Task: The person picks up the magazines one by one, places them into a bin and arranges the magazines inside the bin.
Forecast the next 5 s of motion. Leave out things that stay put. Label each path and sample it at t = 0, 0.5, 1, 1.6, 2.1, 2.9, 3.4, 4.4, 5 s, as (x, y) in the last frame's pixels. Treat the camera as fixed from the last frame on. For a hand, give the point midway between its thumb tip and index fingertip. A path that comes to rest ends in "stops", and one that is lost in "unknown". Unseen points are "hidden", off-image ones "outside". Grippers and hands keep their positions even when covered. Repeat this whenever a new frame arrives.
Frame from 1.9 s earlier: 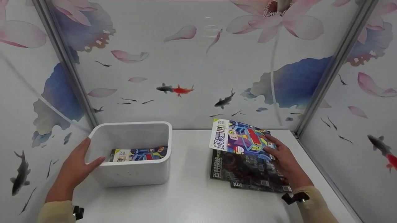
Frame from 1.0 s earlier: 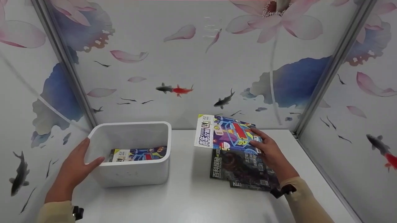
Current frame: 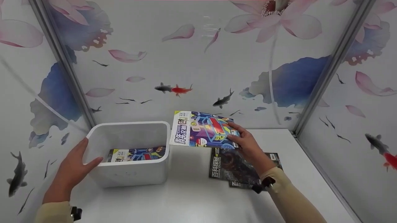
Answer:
colorful blue and purple magazine: (204, 130) (190, 130) (176, 128) (158, 130) (148, 131) (138, 137) (134, 141) (136, 157) (136, 157)
right hand: (231, 129) (218, 127) (204, 123) (187, 123) (176, 123) (163, 127) (155, 127) (216, 146) (262, 160)

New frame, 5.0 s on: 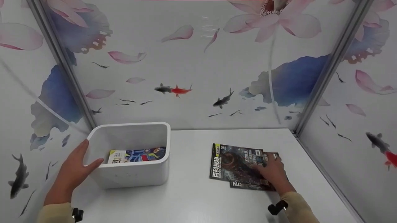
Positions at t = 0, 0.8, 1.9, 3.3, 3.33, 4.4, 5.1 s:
dark magazine with yellow corner: (237, 164) (238, 166) (240, 165) (242, 168) (243, 168) (239, 156) (230, 147)
right hand: (263, 159) (263, 164) (265, 164) (261, 161) (261, 161) (262, 151) (256, 140)

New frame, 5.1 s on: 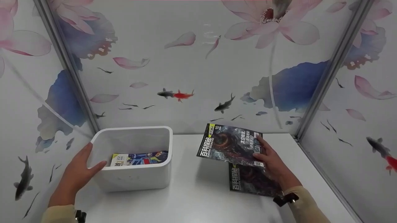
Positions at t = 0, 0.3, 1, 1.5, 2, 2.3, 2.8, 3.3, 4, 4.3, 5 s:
dark magazine with yellow corner: (231, 144) (229, 141) (221, 136) (213, 134) (202, 132) (195, 130) (184, 132) (173, 134) (159, 140) (154, 141) (146, 144)
right hand: (257, 144) (255, 141) (248, 135) (240, 132) (229, 129) (223, 127) (212, 128) (200, 128) (185, 131) (180, 131) (167, 133)

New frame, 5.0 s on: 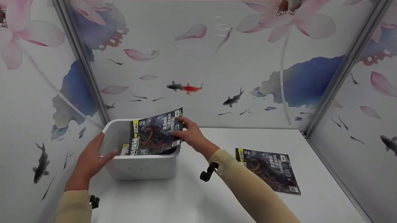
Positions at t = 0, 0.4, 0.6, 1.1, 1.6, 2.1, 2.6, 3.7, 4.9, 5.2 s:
dark magazine with yellow corner: (156, 135) (152, 137) (150, 136) (152, 140) (147, 149) stops
right hand: (176, 125) (168, 132) (167, 136) (171, 140) (170, 141) (198, 139) (239, 149) (292, 164) (285, 174) (285, 174)

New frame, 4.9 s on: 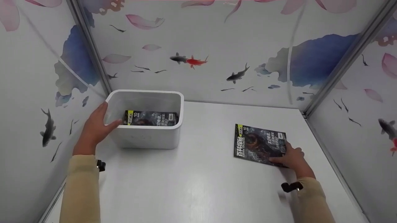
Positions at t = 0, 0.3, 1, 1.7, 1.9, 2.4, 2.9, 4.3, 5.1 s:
dark magazine with yellow corner: (262, 145) (262, 145) (264, 144) (264, 143) (263, 142) (262, 142) (263, 136) (236, 110) (203, 105)
right hand: (280, 151) (280, 150) (285, 150) (283, 145) (282, 144) (283, 146) (284, 141) (259, 115) (227, 104)

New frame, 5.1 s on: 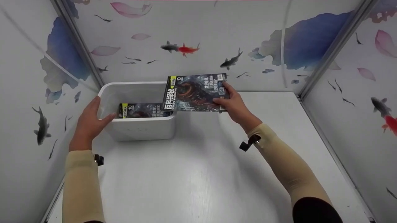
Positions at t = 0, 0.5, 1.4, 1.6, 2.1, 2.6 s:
dark magazine with yellow corner: (195, 94) (178, 95) (159, 98) (156, 98) (152, 98) (150, 98)
right hand: (221, 91) (204, 91) (183, 92) (180, 92) (176, 92) (172, 92)

